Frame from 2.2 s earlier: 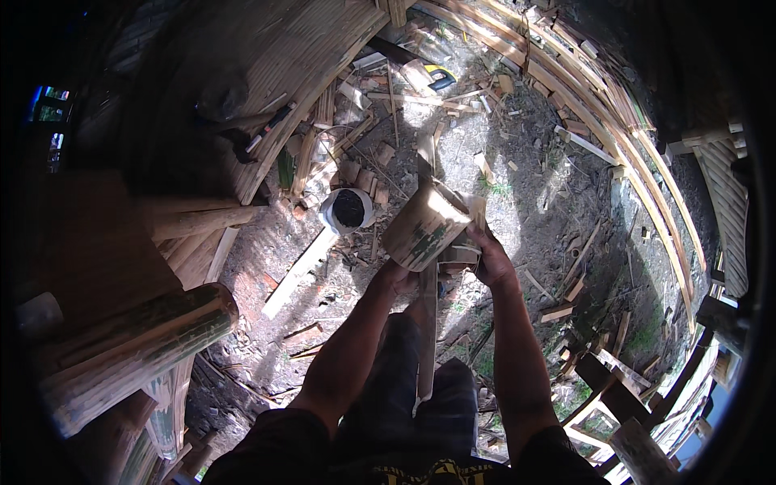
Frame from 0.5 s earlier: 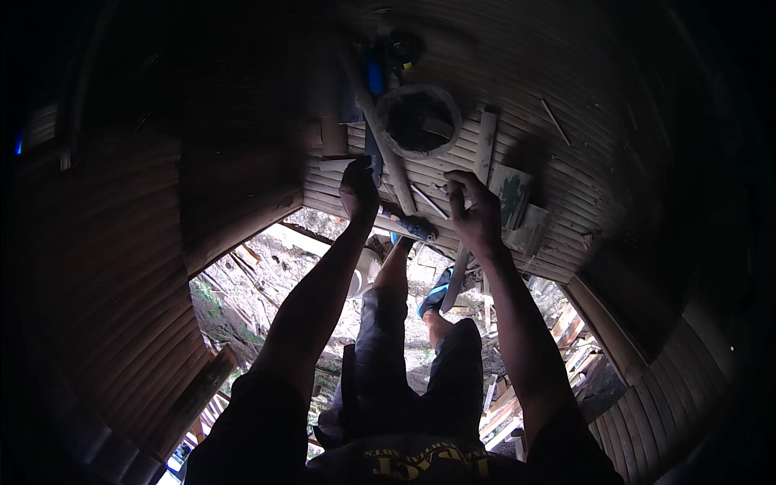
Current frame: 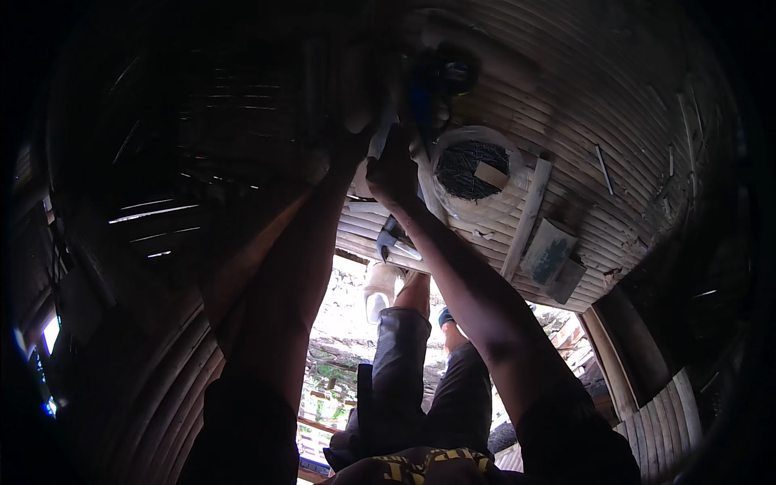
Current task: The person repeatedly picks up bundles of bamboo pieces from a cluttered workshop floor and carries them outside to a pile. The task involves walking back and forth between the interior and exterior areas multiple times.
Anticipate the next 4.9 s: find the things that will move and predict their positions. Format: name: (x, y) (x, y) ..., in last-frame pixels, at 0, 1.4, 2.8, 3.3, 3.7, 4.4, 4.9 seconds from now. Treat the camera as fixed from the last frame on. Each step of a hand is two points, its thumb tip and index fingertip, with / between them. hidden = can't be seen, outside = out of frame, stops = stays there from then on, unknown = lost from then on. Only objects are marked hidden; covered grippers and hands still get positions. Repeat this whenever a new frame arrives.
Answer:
split bamboo half-tube: (355, 91) (379, 92) hidden hidden hidden hidden hidden
split bamboo half-tube: (483, 51) (513, 85) hidden hidden hidden hidden hidden
left hand: (375, 124)/(343, 108) (390, 120)/(347, 92) unknown
right hand: (373, 159)/(388, 131) (516, 146)/(538, 112) unknown

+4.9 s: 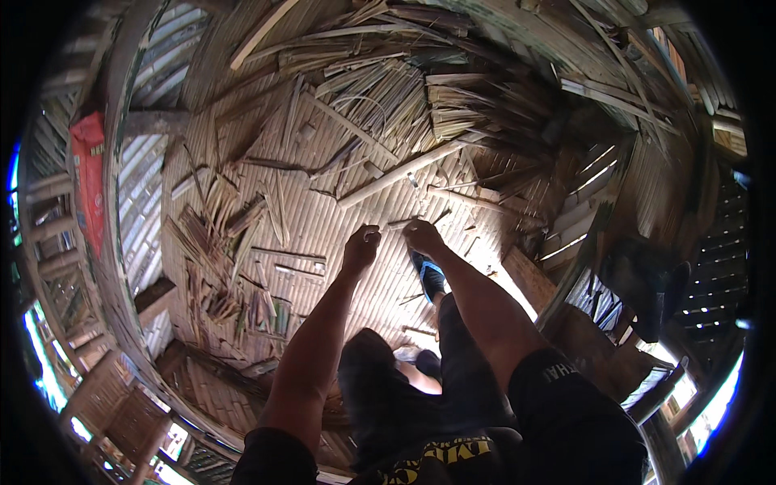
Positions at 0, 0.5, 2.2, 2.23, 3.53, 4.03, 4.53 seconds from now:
long green bamboo piece: hidden hidden (377, 72) (377, 72) (376, 113) (422, 225) (414, 334)
bunch of long bamboo sticks: hidden (330, 107) (336, 48) (337, 49) (347, 84) (401, 118) (428, 292)
thin bamboo stick: hidden hidden (389, 103) (381, 99) (380, 128) (446, 179) (401, 336)
left hand: (378, 236)/(377, 230) (343, 133)/(343, 132) (336, 47)/(339, 34) (338, 47)/(341, 34) (340, 102)/(335, 79) (376, 127)/(408, 113) (421, 293)/(446, 284)
right hand: (401, 233)/(403, 230) (375, 151)/(376, 154) (396, 88)/(390, 89) (394, 82)/(388, 82) (365, 115)/(375, 127) (430, 201)/(435, 205) (404, 329)/(399, 332)

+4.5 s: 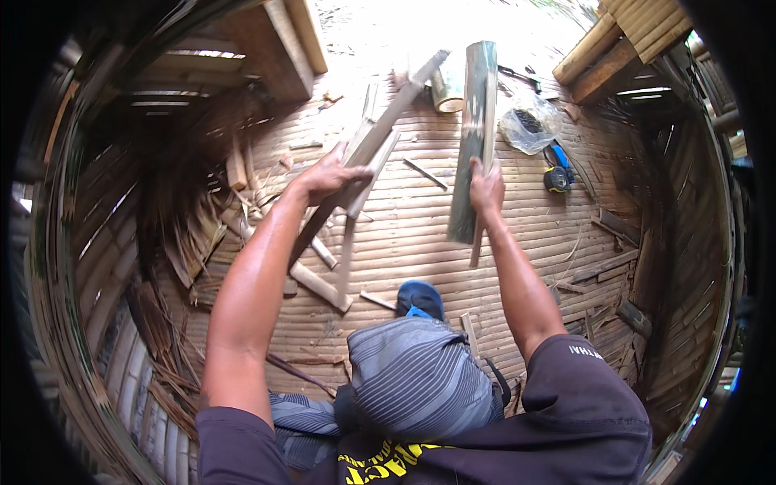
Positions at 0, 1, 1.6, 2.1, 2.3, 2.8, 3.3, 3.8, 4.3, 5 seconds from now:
long green bamboo piece: (472, 141) (480, 126) (480, 126) (480, 126) (480, 126) (480, 126) (480, 126) (480, 126) (480, 126) hidden
bunch of long bamboo sticks: (364, 164) (444, 100) (440, 113) (471, 111) (466, 102) (459, 109) (459, 109) (459, 109) hidden hidden
brown wood block with slat: hidden hidden hidden hidden hidden hidden (208, 200) (330, 146) (431, 103) (454, 76)
curved white strip: hidden hidden hidden (248, 201) (248, 201) hidden hidden hidden (299, 211) (171, 269)
left hand: (372, 173)/(352, 146) (443, 83)/(438, 87) (435, 80)/(430, 74) (402, 110)/(393, 105) (331, 172)/(326, 171) (289, 250)/(256, 251) (197, 263)/(195, 265) (335, 207)/(334, 190) (329, 166)/(314, 150) (194, 259)/(192, 244)
right hand: (473, 160)/(486, 164) (471, 86)/(471, 84) (471, 102)/(478, 88) (469, 99)/(478, 90) (456, 90)/(469, 76) (236, 176)/(250, 164) (225, 203)/(222, 212) (333, 175)/(345, 160) (427, 131)/(443, 118) (292, 137)/(298, 136)

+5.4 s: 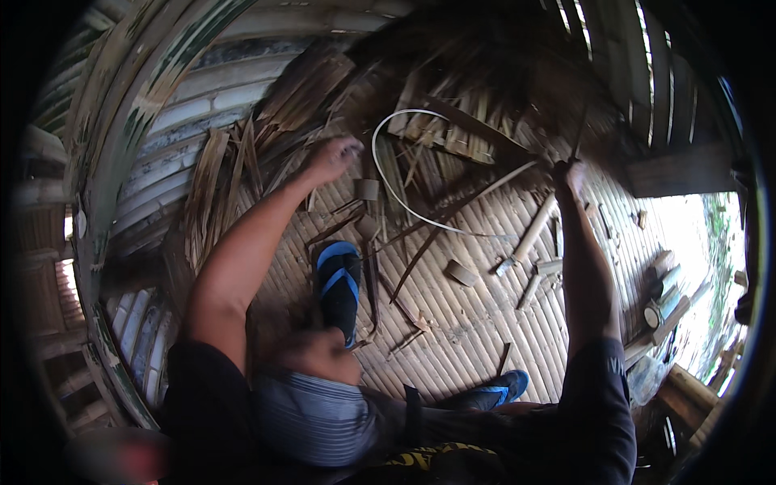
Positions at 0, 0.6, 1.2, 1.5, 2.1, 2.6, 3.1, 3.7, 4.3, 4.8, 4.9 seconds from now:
reddish wooden plank with sticks: hidden hidden hidden hidden (307, 91) (318, 112) (384, 129) (422, 185) (405, 163) (496, 208) (497, 183)
left hand: (354, 154)/(358, 146) (353, 152)/(354, 153) (339, 150)/(329, 144) (306, 98)/(294, 93) (283, 112)/(273, 100) (312, 133)/(303, 128) (369, 115)/(370, 128) (282, 128)/(277, 113) (340, 115)/(331, 111) (481, 160)/(501, 181) (479, 165)/(496, 186)
right hand: (557, 159)/(569, 158) (401, 94)/(404, 91) (433, 142)/(442, 132) (427, 124)/(427, 117) (432, 151)/(434, 156) (413, 143)/(414, 148) (405, 135)/(396, 136) (442, 184)/(432, 192) (397, 165)/(413, 168) (483, 204)/(510, 204) (482, 218)/(508, 205)

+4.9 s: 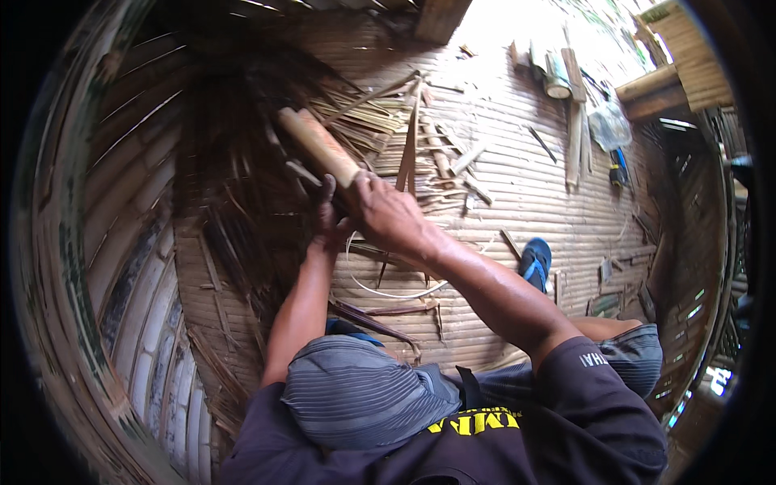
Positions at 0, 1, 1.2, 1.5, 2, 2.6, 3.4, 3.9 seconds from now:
long green bamboo piece: hidden hidden hidden (572, 124) (572, 124) (572, 124) (568, 113) (566, 106)
reddish wooden plank with sticks: (346, 172) (437, 136) (482, 130) (543, 127) (584, 79) (563, 76) (554, 73) (518, 58)
small bamboo scrap: (546, 144) (546, 144) (534, 176) (606, 135) (632, 109) hidden hidden hidden
left hand: (322, 178)/(350, 171) (434, 104)/(441, 114) (496, 90)/(487, 102) (563, 90)/(544, 94) (595, 45)/(581, 48) (571, 64)/(563, 66) (558, 55)/(550, 58) (527, 48)/(509, 48)
right hand: (363, 207)/(368, 177) (530, 165)/(533, 155) (488, 196)/(486, 171) (553, 141)/(548, 139) (583, 103)/(579, 99) (627, 103)/(624, 101) (586, 85)/(587, 87) (575, 76)/(577, 88)

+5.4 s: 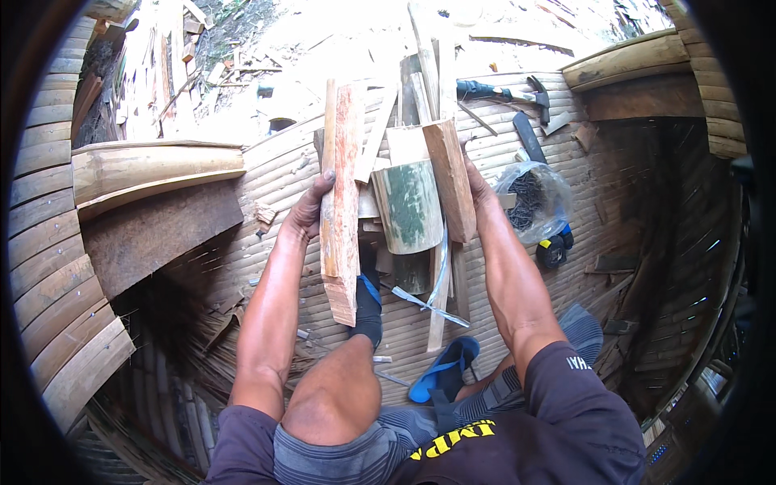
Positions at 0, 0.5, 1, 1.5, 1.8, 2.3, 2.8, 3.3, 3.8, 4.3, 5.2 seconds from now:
short green-patched bamboo cylinder: (409, 206) (417, 219) (413, 237) (413, 229) (414, 237) (489, 204) hidden hidden hidden hidden hidden
long green bamboo piece: (413, 91) (419, 107) (421, 93) (419, 93) (423, 97) outside hidden hidden hidden hidden hidden
brown wood block with slat: (450, 179) (464, 189) (455, 185) (450, 183) (450, 186) (565, 101) hidden hidden hidden hidden hidden
reddish wooden plank with sticks: (342, 200) (353, 198) (350, 206) (369, 211) (372, 216) (405, 152) hidden hidden hidden hidden hidden
left hand: (331, 176)/(357, 174) (333, 181)/(363, 183) (328, 174)/(366, 170) (348, 175)/(387, 173) (354, 173)/(392, 175) (351, 32)/(437, 63) unknown
right hand: (463, 136)/(423, 148) (492, 159)/(447, 146) (473, 147)/(428, 150) (463, 150)/(422, 157) (461, 151)/(419, 158) (568, 34)/(480, 62) unknown

